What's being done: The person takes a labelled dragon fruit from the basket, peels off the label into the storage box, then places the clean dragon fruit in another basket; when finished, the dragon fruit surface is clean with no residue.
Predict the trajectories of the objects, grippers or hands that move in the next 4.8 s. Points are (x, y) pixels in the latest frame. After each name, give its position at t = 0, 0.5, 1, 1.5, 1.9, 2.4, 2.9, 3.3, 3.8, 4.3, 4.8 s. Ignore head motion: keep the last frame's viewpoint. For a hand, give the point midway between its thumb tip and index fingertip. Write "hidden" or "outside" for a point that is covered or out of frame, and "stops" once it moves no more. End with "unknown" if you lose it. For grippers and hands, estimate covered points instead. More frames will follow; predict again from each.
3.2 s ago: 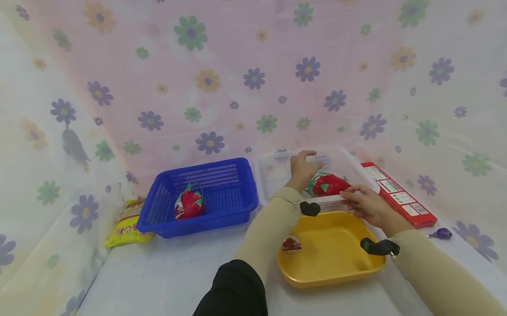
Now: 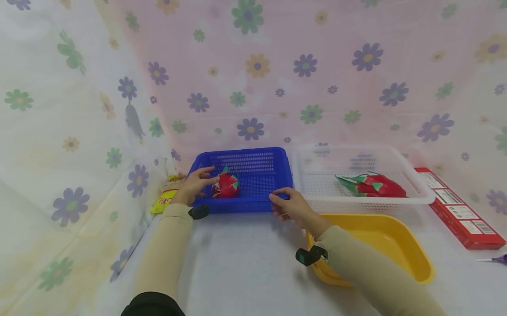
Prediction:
red dragon fruit: (227, 186) (227, 186) (229, 187) (238, 186) (240, 186) (239, 187) (234, 179) (230, 175) (231, 185) (233, 210) (235, 231)
round red and white label: (216, 188) (216, 188) (219, 183) (232, 182) (236, 182) (234, 181) (229, 173) (223, 170) (223, 184) (223, 209) (225, 231)
left hand: (220, 173) (226, 179) (228, 183) (242, 181) (246, 180) (244, 182) (240, 171) (235, 167) (235, 177) (237, 202) (240, 223)

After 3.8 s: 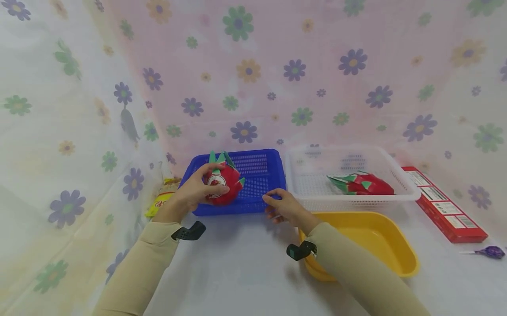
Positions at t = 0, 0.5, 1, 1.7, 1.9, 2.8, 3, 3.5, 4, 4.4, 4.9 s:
red dragon fruit: (224, 185) (226, 209) (228, 229) (248, 268) (249, 267) (255, 255) (255, 254) stops
round red and white label: (216, 183) (217, 207) (218, 228) (240, 267) (242, 265) (251, 252) (252, 251) (252, 252) (255, 253) (258, 251) (255, 248)
left hand: (229, 177) (231, 201) (233, 222) (258, 262) (260, 262) (267, 247) (268, 245) (264, 243) stops
right hand: (269, 197) (269, 197) (269, 197) (269, 197) (269, 197) (269, 197) (269, 197) (269, 197) (269, 196) (272, 193) (266, 234)

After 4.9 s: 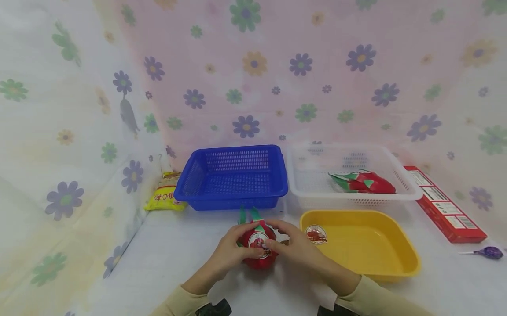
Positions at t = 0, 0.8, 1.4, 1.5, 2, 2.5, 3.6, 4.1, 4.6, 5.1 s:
round red and white label: (259, 245) (258, 245) (259, 245) (259, 245) (258, 245) (259, 246) (260, 247) (264, 253) (304, 232) (345, 233)
right hand: (269, 231) (264, 236) (267, 238) (267, 238) (268, 239) (268, 241) (268, 243) (273, 242) (313, 224) (354, 227)

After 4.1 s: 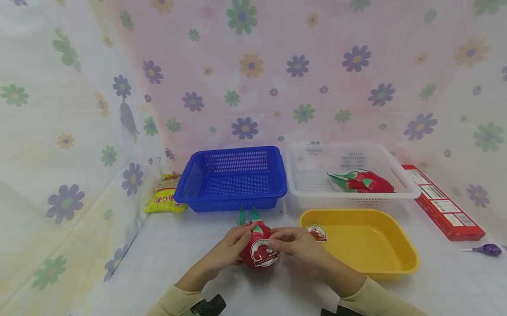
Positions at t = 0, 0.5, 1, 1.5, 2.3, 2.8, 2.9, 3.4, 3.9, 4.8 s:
round red and white label: (264, 253) (303, 232) (344, 232) (342, 237) (338, 240) stops
left hand: (260, 230) (262, 238) (262, 238) (262, 239) (263, 238) (264, 237) (264, 238) (268, 240) (271, 241) (272, 239)
right hand: (273, 241) (311, 224) (353, 226) (353, 230) (351, 230) (351, 229) (351, 229) (371, 205) (391, 188) (387, 184)

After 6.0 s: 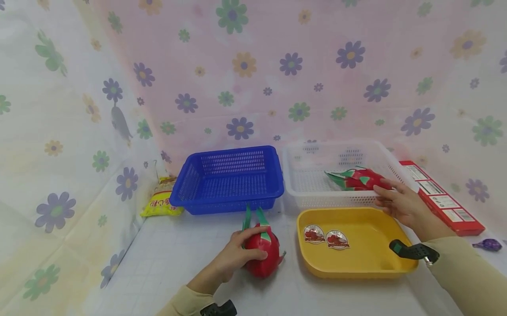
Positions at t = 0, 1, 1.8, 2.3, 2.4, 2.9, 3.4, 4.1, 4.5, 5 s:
red dragon fruit: (262, 254) (260, 253) (256, 251) (253, 237) (252, 232) (257, 207) (262, 185) (281, 160) (293, 152) (303, 148)
left hand: (272, 242) (269, 239) (260, 232) (255, 219) (255, 216) (259, 192) (264, 170) (284, 147) (298, 139) (310, 135)

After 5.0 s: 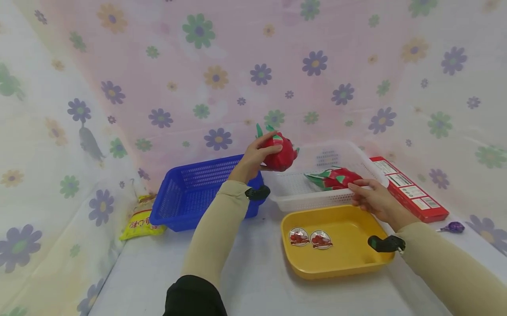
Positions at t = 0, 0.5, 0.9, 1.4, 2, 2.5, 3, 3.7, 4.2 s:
red dragon fruit: (278, 154) (283, 151) (286, 154) (291, 162) (292, 168) (293, 173) (305, 182) stops
left hand: (284, 140) (290, 138) (293, 141) (298, 149) (302, 157) (302, 159) (299, 158) (293, 157) (283, 163)

